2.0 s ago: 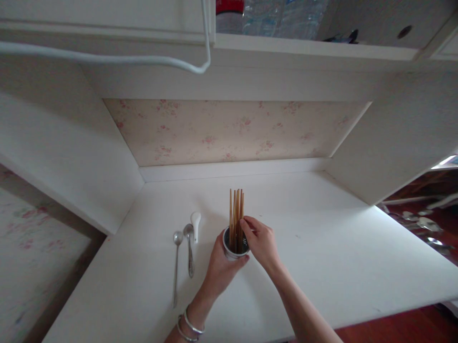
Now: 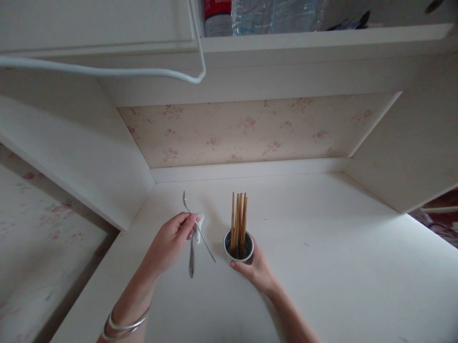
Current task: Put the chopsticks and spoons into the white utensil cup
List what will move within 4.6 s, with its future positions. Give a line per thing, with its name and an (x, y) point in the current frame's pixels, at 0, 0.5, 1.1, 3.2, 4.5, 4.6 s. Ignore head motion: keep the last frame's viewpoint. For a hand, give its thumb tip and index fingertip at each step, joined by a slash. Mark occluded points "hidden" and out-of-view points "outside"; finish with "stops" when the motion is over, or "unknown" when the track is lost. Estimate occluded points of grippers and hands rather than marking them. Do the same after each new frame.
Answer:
long thin metal spoon: (198, 227) (221, 222) (228, 230) hidden (224, 232) (226, 232)
metal tablespoon: (192, 254) (192, 254) (192, 254) (237, 219) (248, 239) (249, 238)
left hand: (196, 216)/(198, 226) (222, 218)/(225, 220) (227, 232)/(232, 230) unknown
right hand: (232, 264)/(239, 232) (233, 263)/(238, 231) (232, 264)/(237, 232) (226, 231)/(234, 219) (238, 261)/(239, 239) (240, 261)/(240, 239)

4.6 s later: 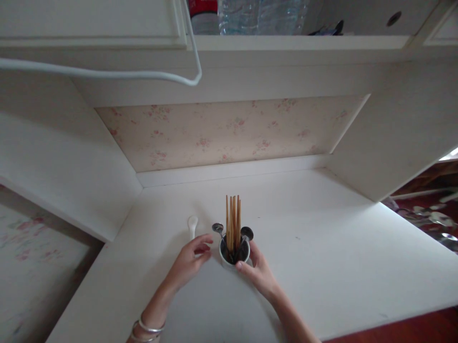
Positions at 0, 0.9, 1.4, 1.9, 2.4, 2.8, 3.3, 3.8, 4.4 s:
white perforated utensil cup: (234, 253) (238, 252) (235, 256) (241, 257) (241, 261) (234, 256) (288, 200) stops
bunch of wooden chopsticks: (233, 226) (241, 222) (237, 228) (238, 221) (240, 227) (235, 222) (298, 174) stops
long thin metal spoon: (221, 233) (227, 232) (223, 235) (221, 234) (223, 237) (221, 232) (284, 179) stops
metal tablespoon: (245, 238) (246, 236) (245, 239) (247, 239) (248, 241) (246, 238) (305, 189) stops
white ceramic spoon: (192, 227) (185, 222) (199, 218) (232, 239) (236, 256) (234, 250) (292, 193) stops
left hand: (212, 250)/(212, 235) (187, 220)/(184, 232) (205, 218)/(203, 226) (231, 241)/(231, 247) (232, 249)/(230, 246) (208, 249)/(207, 257) (212, 259)/(211, 265) stops
right hand: (237, 262)/(235, 239) (239, 263)/(236, 239) (239, 266)/(234, 241) (239, 267)/(235, 240) (240, 273)/(235, 244) (232, 270)/(237, 243) (284, 202)/(294, 192) (286, 203)/(298, 195) (284, 208)/(294, 198)

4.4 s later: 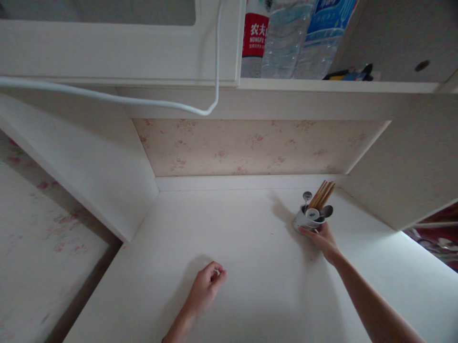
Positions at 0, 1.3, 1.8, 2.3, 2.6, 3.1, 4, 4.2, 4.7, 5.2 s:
white perforated utensil cup: (306, 221) (305, 220) (305, 220) (305, 220) (305, 220) (305, 220) (305, 220) (305, 220) (305, 220) (294, 220)
bunch of wooden chopsticks: (321, 197) (321, 196) (321, 196) (321, 196) (321, 196) (321, 196) (321, 196) (321, 196) (321, 196) (306, 194)
long thin metal spoon: (306, 200) (307, 198) (307, 198) (307, 198) (307, 198) (307, 198) (307, 198) (307, 198) (307, 198) (293, 196)
metal tablespoon: (324, 213) (324, 212) (324, 212) (324, 212) (324, 212) (324, 212) (324, 212) (324, 212) (324, 212) (310, 210)
white ceramic spoon: (312, 214) (311, 214) (311, 214) (311, 214) (311, 214) (311, 214) (311, 214) (311, 214) (311, 214) (298, 211)
left hand: (227, 270)/(225, 276) (230, 260)/(222, 267) (230, 259)/(221, 266) (231, 259)/(222, 266) (231, 259)/(222, 267) (230, 259)/(223, 267) (230, 259)/(222, 266) (232, 258)/(223, 267) (233, 257)/(222, 266) (223, 247)/(216, 258)
right hand: (300, 227)/(310, 218) (232, 257)/(240, 274) (233, 258)/(238, 276) (233, 257)/(235, 276) (233, 257)/(235, 275) (233, 258)/(234, 275) (233, 258)/(234, 275) (242, 251)/(239, 261) (299, 228)/(327, 230) (282, 221)/(289, 214)

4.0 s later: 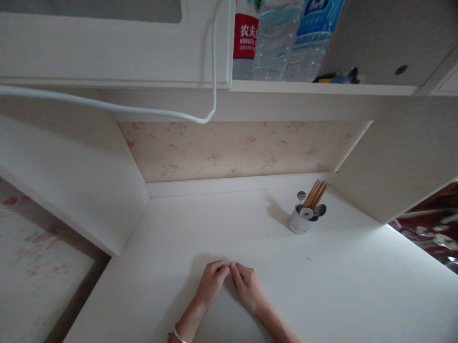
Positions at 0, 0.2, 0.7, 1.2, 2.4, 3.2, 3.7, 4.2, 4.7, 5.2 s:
white perforated utensil cup: (301, 221) (301, 221) (301, 221) (290, 221) (225, 315) (226, 313) (212, 332) (242, 335) (254, 287) (251, 292)
bunch of wooden chopsticks: (314, 196) (314, 196) (314, 196) (300, 195) (200, 260) (202, 264) (197, 290) (195, 293) (171, 264) (168, 226)
long thin metal spoon: (301, 199) (301, 199) (301, 199) (288, 197) hidden hidden hidden hidden hidden hidden
metal tablespoon: (318, 212) (318, 212) (318, 212) (305, 210) hidden hidden hidden (188, 308) hidden hidden
white ceramic spoon: (306, 214) (306, 214) (306, 214) (293, 212) (205, 278) (200, 269) (184, 272) (177, 269) (181, 253) hidden
left hand: (228, 266)/(220, 275) (230, 265)/(221, 275) (231, 264)/(220, 275) (221, 255)/(214, 267) (200, 246)/(205, 242) (199, 246)/(201, 244) (190, 246)/(187, 244) (181, 244)/(178, 246) (191, 220)/(188, 214) (197, 215)/(203, 209)
right hand: (231, 266)/(233, 283) (240, 257)/(237, 268) (295, 228)/(321, 228) (279, 223)/(285, 215) (224, 301)/(213, 308) (228, 290)/(216, 308) (224, 340)/(209, 342) outside/(239, 339) (259, 289)/(249, 273) (251, 298)/(246, 281)

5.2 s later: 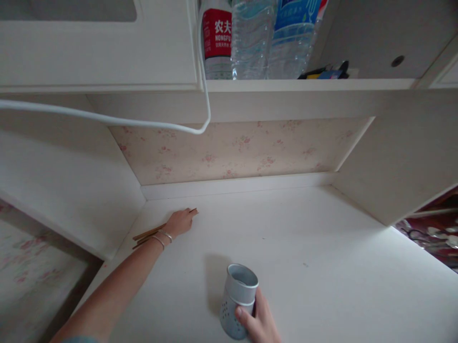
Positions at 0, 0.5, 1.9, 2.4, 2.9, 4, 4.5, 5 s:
white perforated utensil cup: (238, 301) (238, 299) (237, 302) (238, 301) (227, 268) (197, 196) stops
bunch of wooden chopsticks: (159, 230) (160, 226) (163, 218) (169, 221) (164, 226) stops
left hand: (190, 218)/(197, 212) (197, 214)/(198, 212) (167, 217)/(167, 219) (164, 215)/(162, 216) (160, 241)/(158, 232) (163, 313)/(162, 300) (188, 294)/(191, 290) (230, 269)/(226, 286)
right hand: (238, 308)/(236, 288) (238, 305)/(235, 288) (238, 306)/(236, 289) (238, 305)/(236, 289) (224, 272)/(228, 250) (197, 196)/(200, 192) (216, 237)/(216, 230) (234, 272)/(243, 289)

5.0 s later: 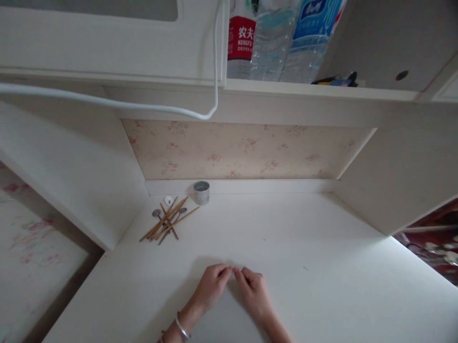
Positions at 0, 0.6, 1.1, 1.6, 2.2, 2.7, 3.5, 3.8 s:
bunch of wooden chopsticks: (167, 220) (167, 220) (167, 220) (167, 220) (167, 220) (169, 217) (172, 259) (169, 276)
metal tablespoon: (160, 217) (160, 217) (160, 217) (160, 217) (160, 217) hidden hidden (158, 260)
white ceramic spoon: (168, 202) (168, 202) (168, 202) (168, 202) (168, 202) (168, 200) (174, 231) (172, 242)
left hand: (232, 265)/(228, 281) (232, 266)/(226, 282) (232, 267)/(227, 283) (232, 268)/(227, 284) (218, 253)/(214, 265) (187, 214)/(181, 203) (190, 254)/(189, 238) (191, 273)/(188, 250)
right hand: (236, 268)/(244, 286) (232, 273)/(236, 291) (231, 275)/(233, 291) (231, 276)/(232, 289) (230, 275)/(234, 291) (229, 273)/(233, 287) (229, 274)/(232, 288) (227, 266)/(230, 281)

